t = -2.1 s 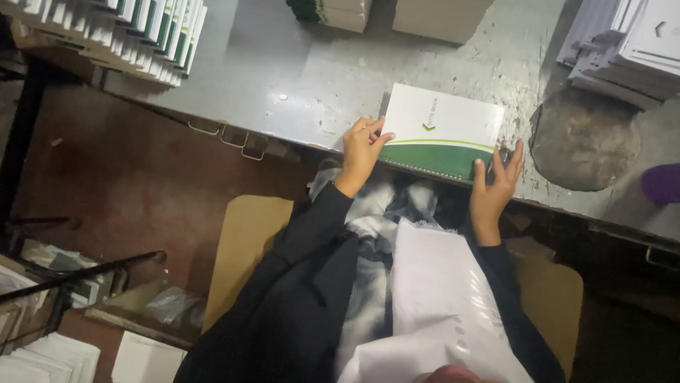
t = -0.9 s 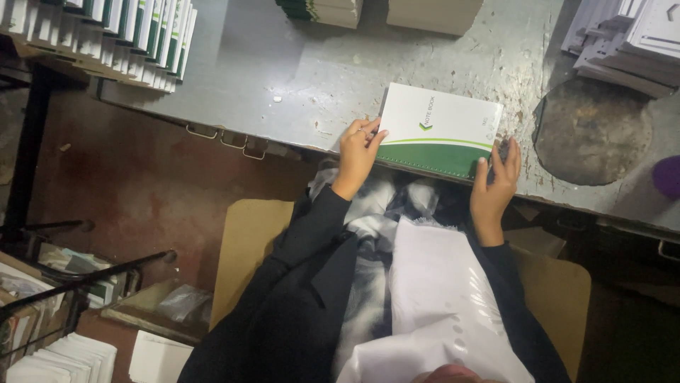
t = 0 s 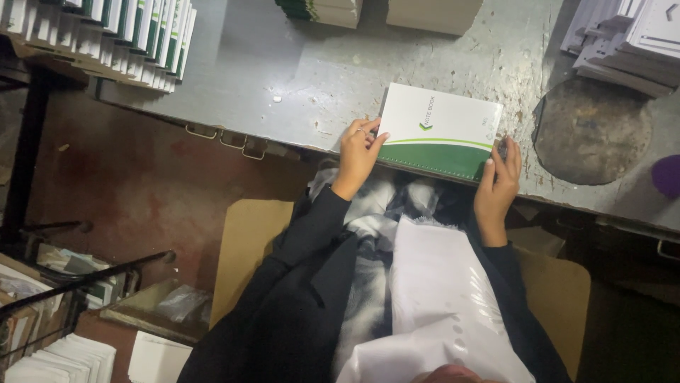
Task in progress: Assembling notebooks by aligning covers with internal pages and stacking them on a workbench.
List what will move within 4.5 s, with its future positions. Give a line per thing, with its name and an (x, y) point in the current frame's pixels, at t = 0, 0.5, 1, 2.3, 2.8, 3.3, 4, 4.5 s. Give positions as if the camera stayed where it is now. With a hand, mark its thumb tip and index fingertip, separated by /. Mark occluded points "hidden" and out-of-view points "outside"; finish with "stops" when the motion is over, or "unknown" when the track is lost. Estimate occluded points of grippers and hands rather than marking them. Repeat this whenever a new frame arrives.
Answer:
green and white notebook: (439, 132) (435, 132) (427, 150) (353, 151) (205, 130) (275, 205) (261, 110) (235, 76)
left hand: (387, 135)/(379, 121) (372, 139)/(363, 123) (362, 165)/(354, 146) (294, 178)/(293, 163) (141, 185)/(141, 165) (211, 206)/(215, 190) (165, 113)/(214, 117) (209, 122)/(216, 124)
right hand: (491, 161)/(493, 146) (493, 171)/(491, 156) (485, 195)/(481, 181) (409, 188)/(420, 161) (294, 147)/(283, 116) (279, 166)/(264, 166) (283, 106)/(288, 97) (263, 78)/(275, 69)

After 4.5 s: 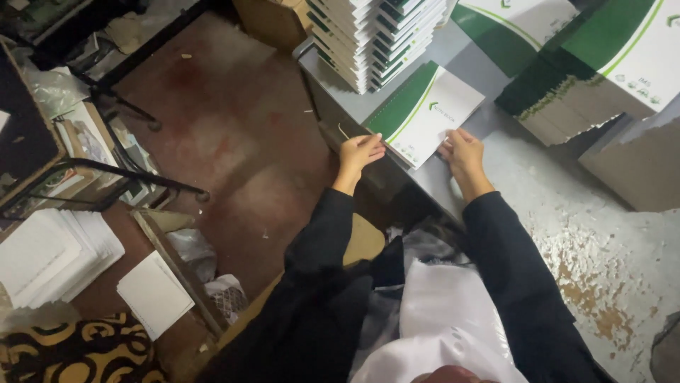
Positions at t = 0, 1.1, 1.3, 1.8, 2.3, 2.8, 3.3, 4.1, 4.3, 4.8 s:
green-edged punched front cover: (643, 43) (643, 43) (643, 43) (643, 50) (527, 282) (492, 230) (490, 219) (519, 228) stops
white punched back cover: outside outside outside outside outside outside (637, 299) (602, 292) stops
left hand: (380, 135)/(376, 137) (374, 134)/(372, 138) (379, 140)/(374, 136) (402, 146)/(409, 138) (515, 279)/(511, 263) (472, 252)/(471, 230) (477, 258)/(469, 257) (514, 272)/(522, 265) (498, 281)/(519, 248) (498, 281)/(520, 250)
right hand: (444, 130)/(452, 128) (477, 105)/(475, 125) (482, 111)/(480, 108) (632, 80)/(620, 85) (559, 280)/(561, 280) outside (615, 332)/(605, 332) outside outside outside

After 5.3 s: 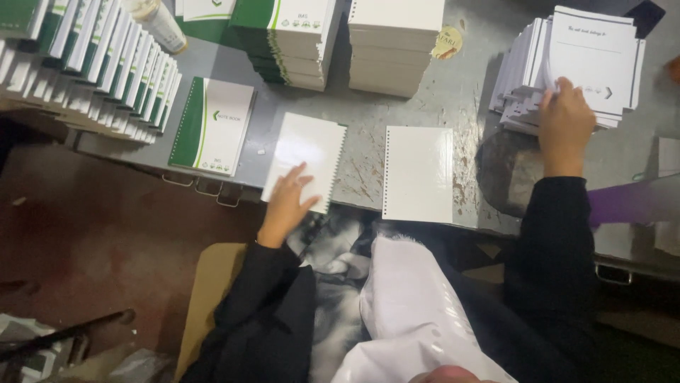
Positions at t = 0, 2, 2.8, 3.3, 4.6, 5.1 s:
green-edged punched front cover: (305, 163) (289, 161) stops
white punched back cover: (418, 174) (390, 177) (401, 193) stops
block of printed inner pages: (590, 62) (620, 52) (384, 195) (412, 155) (368, 163) (365, 160)
left hand: (320, 197)/(313, 178) (373, 175)/(394, 189) (340, 189)/(347, 173) (359, 156)/(362, 136) (342, 164)/(330, 162) (342, 165)/(326, 161)
right hand: (551, 91)/(558, 83) (647, 66)/(647, 90) (464, 219)/(454, 182) (456, 175)/(456, 166) (424, 203)/(421, 195) (413, 205)/(409, 199)

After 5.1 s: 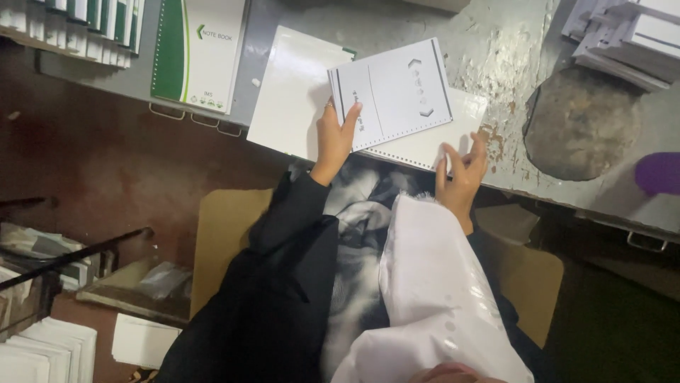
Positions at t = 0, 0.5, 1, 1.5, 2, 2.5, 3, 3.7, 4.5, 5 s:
block of printed inner pages: (390, 96) (390, 97) (390, 95) (391, 96) (391, 91) (391, 93) (391, 97) (440, 114) (445, 134) (441, 133)
left hand: (361, 101)/(341, 93) (360, 102)/(338, 95) (359, 100)/(341, 95) (361, 99)/(343, 94) (358, 103)/(345, 91) (356, 105)/(346, 93) (357, 106)/(349, 92) (396, 116)/(376, 90) (389, 123)/(389, 116) (380, 121)/(381, 100)
right hand: (443, 156)/(439, 149) (449, 158)/(441, 149) (442, 154)/(434, 145) (439, 152)/(442, 139) (486, 160)/(508, 140) (476, 158)/(489, 140) (553, 272)/(565, 278) (459, 137)/(474, 119) (472, 141)/(476, 137) (474, 147)/(476, 130)

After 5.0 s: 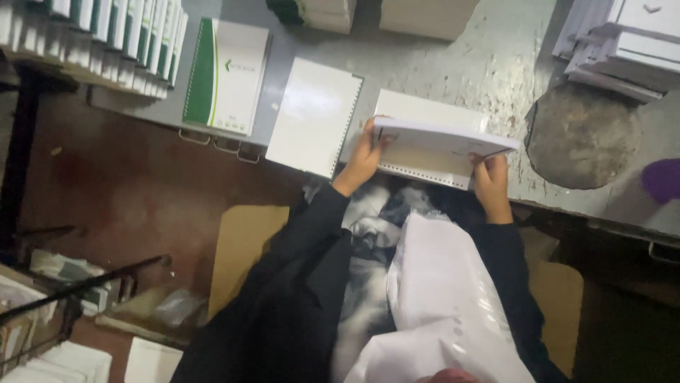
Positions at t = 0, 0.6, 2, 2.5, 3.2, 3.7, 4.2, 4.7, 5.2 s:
block of printed inner pages: (444, 144) (439, 143) (434, 136) stops
left hand: (387, 134)/(386, 115) (381, 136)/(383, 114) (396, 132)/(388, 109) (382, 133)/(373, 121) stops
right hand: (477, 157)/(478, 141) (473, 157)/(474, 136) (463, 168)/(483, 149) (461, 167)/(481, 148) (480, 155)/(482, 152) (479, 160)/(481, 151) (475, 165)/(483, 146) (447, 178)/(447, 155) (473, 167)/(480, 149)

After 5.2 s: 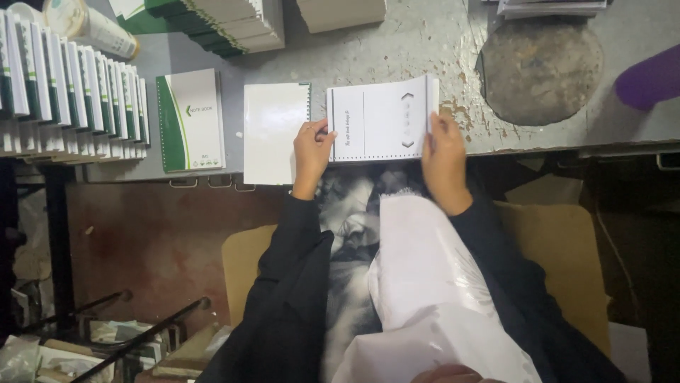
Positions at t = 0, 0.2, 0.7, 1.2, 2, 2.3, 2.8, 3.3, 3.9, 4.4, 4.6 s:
left hand: (333, 132)/(326, 122) (333, 133)/(326, 123) (328, 129)/(320, 121) (343, 165)/(318, 142) (337, 160)/(320, 142) stops
right hand: (428, 136)/(429, 117) (436, 138)/(437, 119) (435, 136)/(434, 116) (418, 160)/(430, 137) (418, 156)/(426, 139) (418, 155)/(426, 139) (418, 156)/(427, 138) (423, 155)/(431, 141) stops

